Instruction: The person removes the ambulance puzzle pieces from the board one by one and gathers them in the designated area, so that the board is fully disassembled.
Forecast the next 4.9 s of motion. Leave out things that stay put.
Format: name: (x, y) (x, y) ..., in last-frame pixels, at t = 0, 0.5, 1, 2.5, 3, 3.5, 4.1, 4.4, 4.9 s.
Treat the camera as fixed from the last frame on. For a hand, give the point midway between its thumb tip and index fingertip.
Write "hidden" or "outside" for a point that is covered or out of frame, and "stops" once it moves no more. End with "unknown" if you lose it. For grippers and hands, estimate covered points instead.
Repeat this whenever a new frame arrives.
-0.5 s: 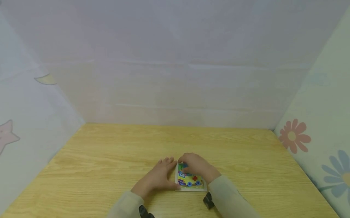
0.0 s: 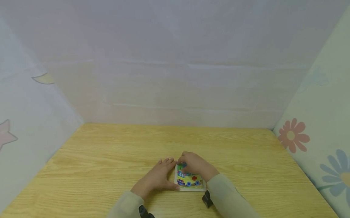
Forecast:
green tree puzzle piece: (182, 167) (182, 167) (182, 167) (182, 166) (182, 165) (183, 164) (190, 162) (195, 163) (203, 164)
right hand: (175, 169) (175, 170) (175, 170) (175, 168) (175, 166) (177, 159) (185, 157) (190, 158) (199, 159)

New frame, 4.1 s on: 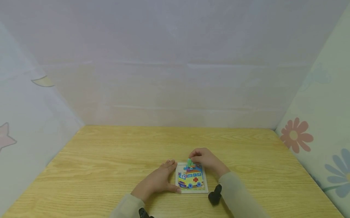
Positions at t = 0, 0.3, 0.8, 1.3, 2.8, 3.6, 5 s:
green tree puzzle piece: (190, 163) (196, 164) (204, 165) (210, 166) (209, 165) hidden hidden
right hand: (186, 159) (191, 159) (200, 160) (205, 160) (202, 156) (189, 160) (183, 170)

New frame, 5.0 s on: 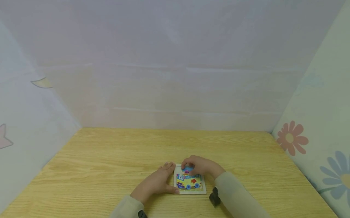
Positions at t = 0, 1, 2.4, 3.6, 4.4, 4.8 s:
blue puzzle piece with pink siren: (188, 170) (188, 169) (189, 169) (195, 161) (206, 161) (210, 163)
right hand: (182, 172) (183, 172) (183, 170) (192, 157) (202, 157) (206, 158)

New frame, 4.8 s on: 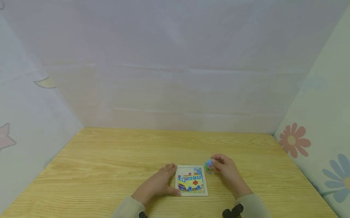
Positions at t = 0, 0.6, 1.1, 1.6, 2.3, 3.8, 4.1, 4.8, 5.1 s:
blue puzzle piece with pink siren: (211, 164) (217, 165) (217, 166) (217, 167) (220, 167) stops
right hand: (207, 160) (214, 161) (214, 163) (215, 163) (210, 159) (192, 167) (191, 169) (190, 172) (190, 173)

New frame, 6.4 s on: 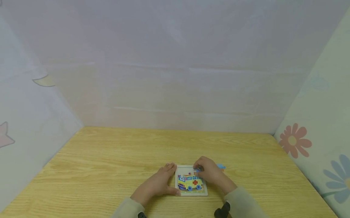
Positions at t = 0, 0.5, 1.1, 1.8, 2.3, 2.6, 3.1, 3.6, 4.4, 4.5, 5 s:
blue sky corner puzzle piece: (197, 171) (198, 170) (198, 170) (199, 169) (200, 167) (202, 167) (207, 165) (212, 165) (219, 163) (220, 163) (223, 164)
right hand: (190, 172) (190, 172) (190, 170) (191, 169) (192, 167) (196, 164) (201, 161) (206, 161) (213, 159) (213, 160) (217, 159)

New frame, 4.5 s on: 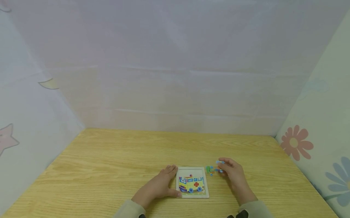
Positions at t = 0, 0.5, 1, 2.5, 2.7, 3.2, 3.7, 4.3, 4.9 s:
blue sky corner puzzle piece: (220, 165) (224, 166) (228, 166) (231, 167) (231, 168) stops
right hand: (214, 162) (218, 161) (223, 161) (226, 166) (226, 165) (227, 161) (219, 157) (197, 163) (184, 171)

